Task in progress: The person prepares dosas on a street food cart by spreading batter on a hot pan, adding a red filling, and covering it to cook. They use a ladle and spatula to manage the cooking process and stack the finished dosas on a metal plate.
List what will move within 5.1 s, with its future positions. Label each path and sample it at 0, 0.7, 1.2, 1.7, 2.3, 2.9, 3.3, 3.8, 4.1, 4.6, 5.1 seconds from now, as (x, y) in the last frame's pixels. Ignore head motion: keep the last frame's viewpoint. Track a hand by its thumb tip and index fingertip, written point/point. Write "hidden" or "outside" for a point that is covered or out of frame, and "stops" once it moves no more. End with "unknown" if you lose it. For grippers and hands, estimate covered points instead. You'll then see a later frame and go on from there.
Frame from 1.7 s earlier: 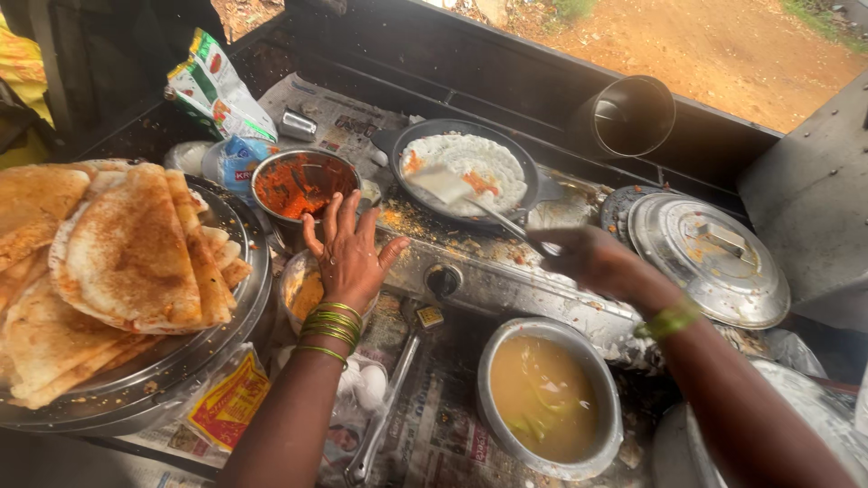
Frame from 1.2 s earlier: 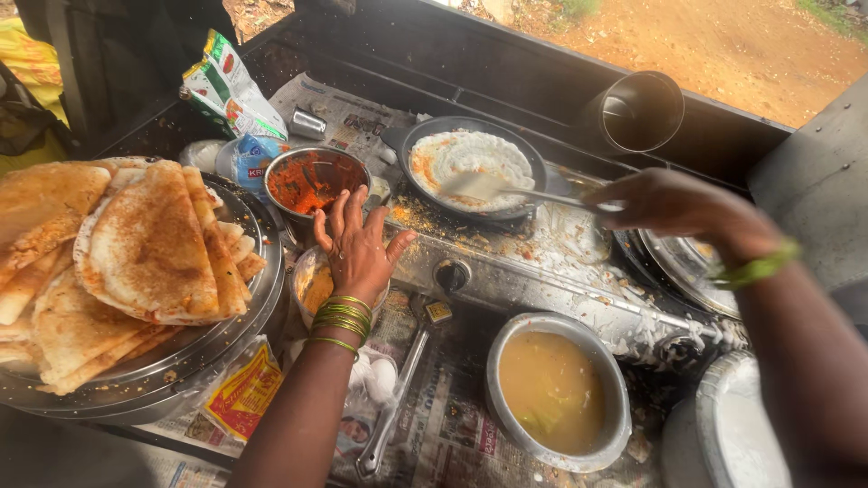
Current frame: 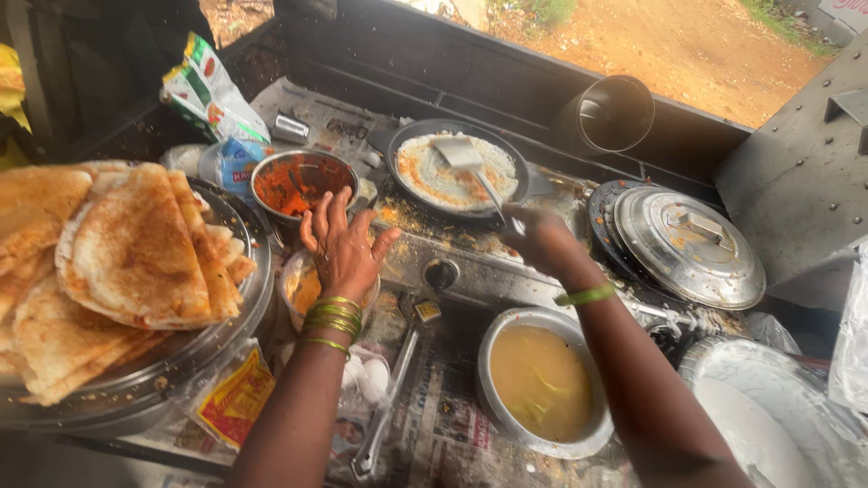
steel spatula: (484, 183) (573, 204) (561, 231) (353, 204) (436, 187) (495, 182) (499, 170) (490, 165) (557, 139) (562, 229) (571, 179)
left hand: (401, 232)/(374, 219) (401, 234)/(373, 219) (346, 257)/(336, 220) (299, 247)/(261, 216) (337, 238)/(291, 205) (409, 267)/(355, 215) (406, 266)/(365, 236) (401, 263)/(363, 249) (401, 262)/(365, 255) stops
right hand: (500, 235)/(500, 211) (636, 258)/(623, 232) (639, 300)/(626, 268) (400, 211)/(377, 194) (506, 260)/(501, 227) (565, 235)/(555, 208) (554, 211)/(546, 199) (556, 193)/(544, 171) (616, 157)/(610, 139) (571, 249)/(551, 218) (622, 212)/(613, 196)

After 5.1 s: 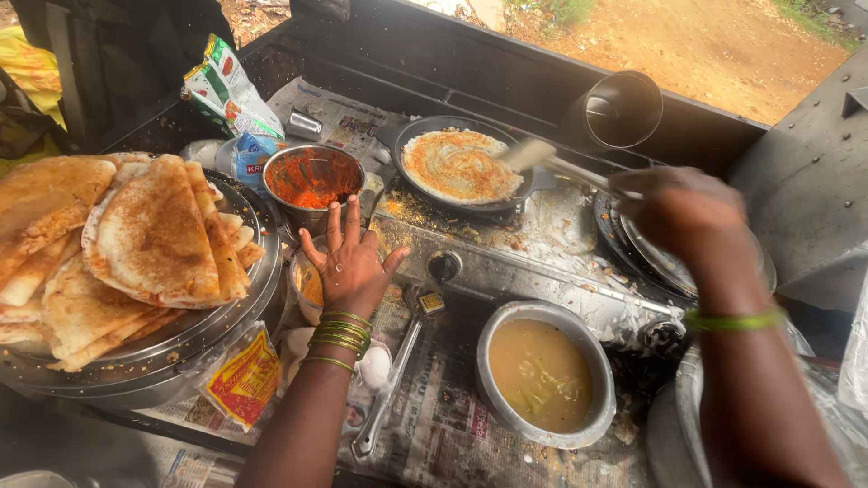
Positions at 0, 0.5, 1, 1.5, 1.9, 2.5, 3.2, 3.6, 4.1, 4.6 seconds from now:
steel spatula: (570, 168) (600, 178) (620, 128) (639, 79) (580, 168) (742, 309) (668, 170) (519, 206) (813, 313) (844, 318)
round steel lid with handle: (678, 258) (678, 258) (678, 258) (678, 258) (678, 258) (678, 258) (621, 104) (472, 158) (477, 146) (477, 146)
left hand: (406, 250)/(374, 246) (403, 253)/(370, 243) (401, 254)/(367, 248) (422, 242)/(381, 196) (422, 234)/(370, 196) (439, 245)/(399, 208) (413, 245)/(362, 205) (434, 257)/(386, 217) (521, 229)/(475, 183) (609, 317)/(589, 256)
right hand: (621, 200)/(613, 185) (688, 243)/(676, 228) (653, 147)/(649, 147) (741, 104)/(717, 73) (649, 183)/(638, 159) (780, 381)/(785, 355) (704, 275)/(719, 257) (551, 266)/(556, 249) (848, 374)/(854, 350) outside

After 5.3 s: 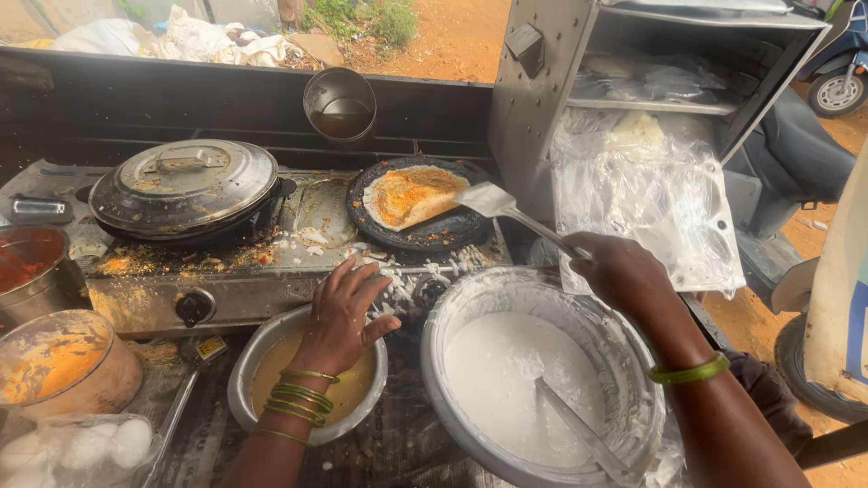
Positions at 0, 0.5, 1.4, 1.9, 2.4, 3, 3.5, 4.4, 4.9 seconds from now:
steel spatula: (523, 220) (463, 216) (483, 248) (461, 234) (373, 219) outside (312, 324) (323, 380) (323, 380)
cooked dosa with red filling: (414, 195) (411, 187) (400, 205) (412, 206) (323, 170) outside outside hidden hidden
steel batter ladle: (580, 430) (580, 430) (580, 430) (580, 430) (580, 430) (580, 430) (580, 430) (580, 430) (593, 369)
left hand: (399, 322)/(384, 277) (413, 294)/(396, 252) (378, 265)/(354, 224) (379, 297)/(373, 257) (237, 309)/(247, 273) outside outside (295, 373)/(278, 343) (443, 380)/(427, 310)
right hand: (574, 263)/(564, 246) (496, 267)/(491, 236) (542, 294)/(535, 271) (493, 262)/(488, 243) (424, 244)/(413, 225) (59, 315)/(36, 299) (388, 355)/(386, 335) (487, 145)/(485, 141) (614, 370)/(618, 374)

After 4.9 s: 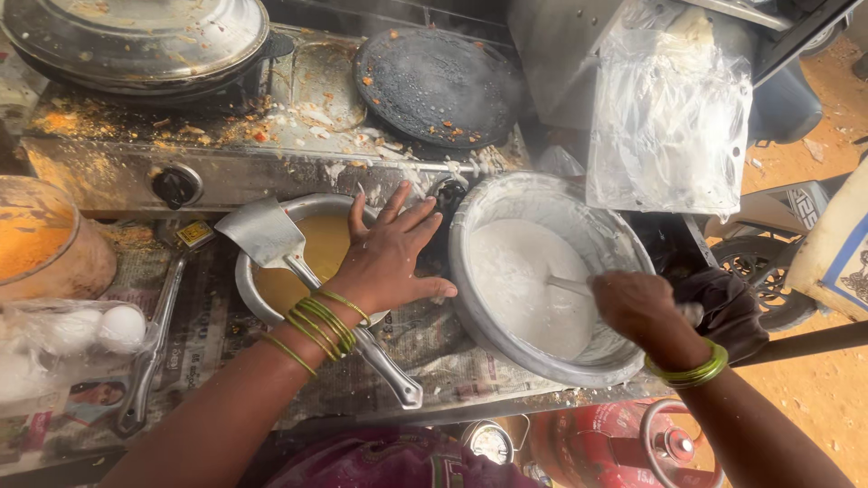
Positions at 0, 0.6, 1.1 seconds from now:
steel batter ladle: (580, 289) (560, 273) (521, 68)
left hand: (451, 297)/(433, 221) (465, 303)/(438, 201) (461, 298)/(411, 205)
right hand: (605, 293)/(605, 296) (608, 307)/(597, 284) (548, 77)/(547, 77)

